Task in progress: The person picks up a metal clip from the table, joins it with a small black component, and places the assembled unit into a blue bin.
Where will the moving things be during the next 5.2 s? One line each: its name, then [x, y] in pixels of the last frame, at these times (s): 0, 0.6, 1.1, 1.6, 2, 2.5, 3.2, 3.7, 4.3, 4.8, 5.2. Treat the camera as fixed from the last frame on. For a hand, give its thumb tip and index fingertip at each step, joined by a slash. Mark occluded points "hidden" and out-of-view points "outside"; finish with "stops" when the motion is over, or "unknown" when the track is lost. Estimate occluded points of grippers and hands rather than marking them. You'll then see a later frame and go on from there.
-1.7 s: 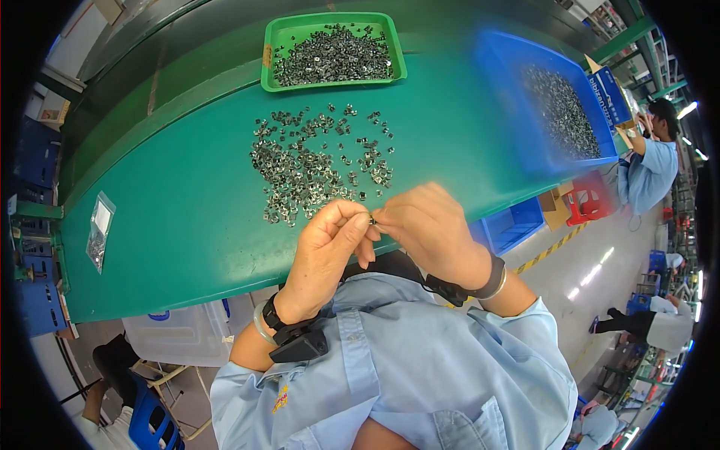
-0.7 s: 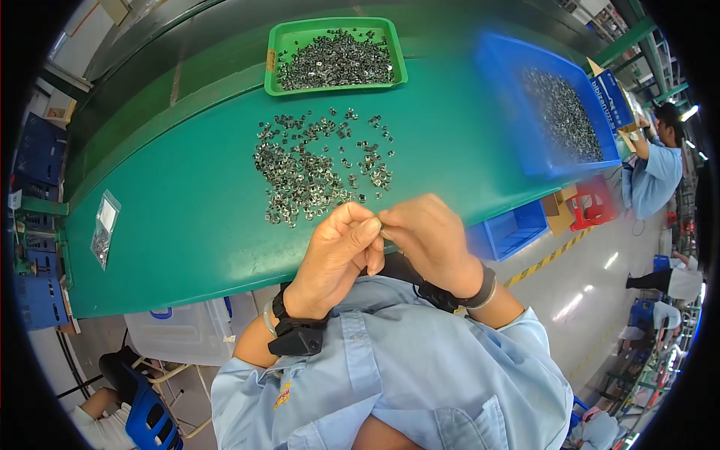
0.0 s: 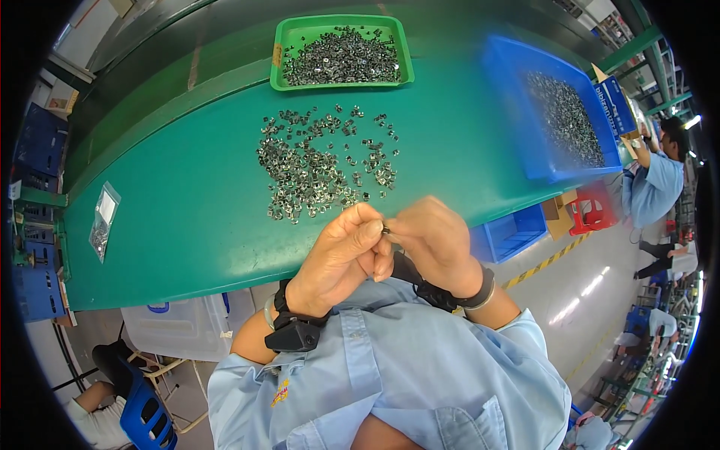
small metal clip: [396, 137] [396, 137] [396, 137] [396, 137] [395, 134] [391, 168] [377, 217] [378, 213] [382, 222] [386, 222] [379, 225]
left hand: [369, 220]/[378, 227] [371, 218]/[380, 230] [371, 218]/[377, 227] [350, 210]/[366, 210] [357, 224]/[371, 223] [360, 207]/[375, 208] [367, 212]/[376, 214] [366, 214]/[377, 213] [368, 215]/[380, 220] [368, 214]/[381, 219] [365, 218]/[373, 222]

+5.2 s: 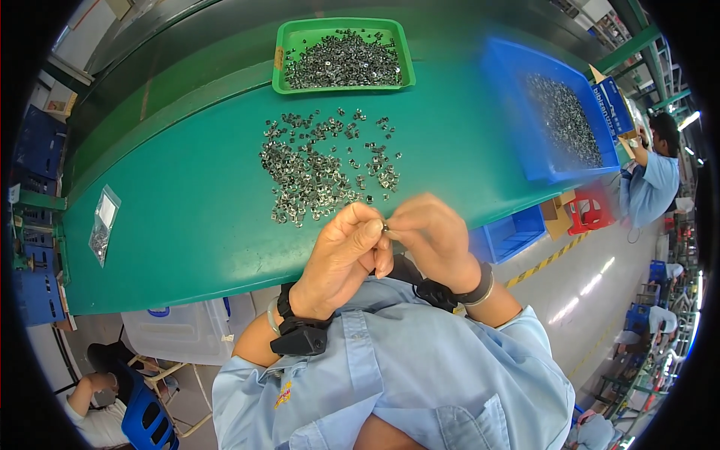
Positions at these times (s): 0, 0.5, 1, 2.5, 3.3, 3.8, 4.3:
small metal clip: [385, 227] [388, 222] [377, 128] hidden hidden hidden hidden
small metal clip: hidden hidden hidden [369, 213] [374, 216] [376, 220] [382, 224]
left hand: [370, 221]/[378, 224] [372, 218]/[379, 222] [350, 206]/[363, 201] [356, 212]/[368, 210] [361, 217]/[374, 216] [364, 218]/[374, 221] [371, 217]/[376, 227]
right hand: [390, 230]/[397, 225] [391, 228]/[397, 220] [390, 131]/[392, 124] [378, 219]/[378, 207] [384, 222]/[386, 210] [385, 227]/[387, 216] [387, 231]/[392, 219]

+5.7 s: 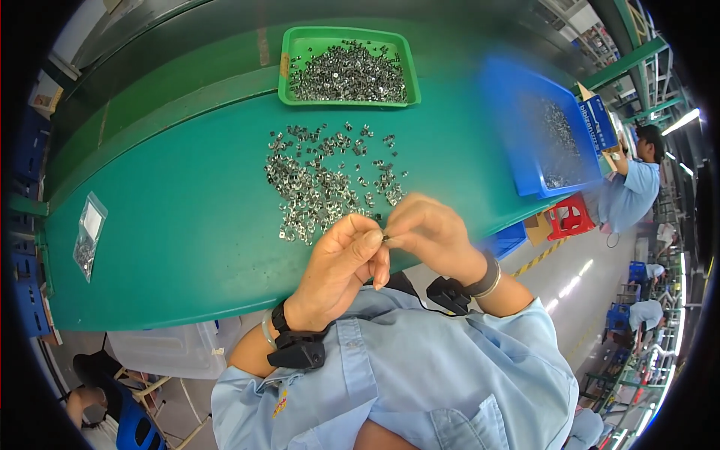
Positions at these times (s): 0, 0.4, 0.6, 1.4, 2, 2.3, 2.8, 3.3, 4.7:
small metal clip: [404, 173] [404, 173] [404, 173] [404, 173] [405, 172] [404, 192] [392, 232] [397, 239] [402, 152]
left hand: [372, 234]/[382, 238] [364, 227]/[377, 223] [367, 232]/[378, 228] [364, 232]/[376, 228] [368, 238]/[378, 234] [367, 228]/[378, 225] [380, 231]/[389, 233] [387, 236]/[391, 239] [377, 226]/[387, 223]
right hand: [388, 241]/[395, 234] [388, 76]/[387, 65] [401, 113]/[399, 100] [410, 127]/[411, 121] [415, 175]/[407, 166] [415, 204]/[413, 189] [399, 239]/[404, 226] [402, 247]/[407, 238] [407, 161]/[408, 153]

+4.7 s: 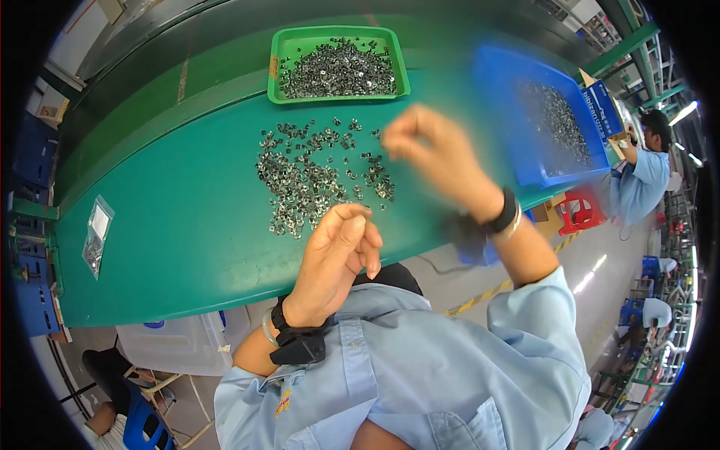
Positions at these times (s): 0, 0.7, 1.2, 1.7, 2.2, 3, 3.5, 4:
small metal clip: hidden [382, 152] [370, 223] [375, 227] [373, 234] [383, 244] [379, 185] hidden
left hand: [361, 219]/[372, 216] [359, 233]/[373, 226] [361, 225]/[370, 222] [359, 227]/[374, 226] [363, 230]/[368, 235] [368, 237]/[373, 242] [353, 218]/[365, 214] [355, 228]/[369, 220]
right hand: [390, 152]/[391, 144] [393, 156]/[392, 146] [382, 231]/[379, 220] [384, 232]/[389, 221] [381, 243]/[384, 231] [388, 249]/[393, 243] [387, 177]/[386, 168] [394, 127]/[387, 117]

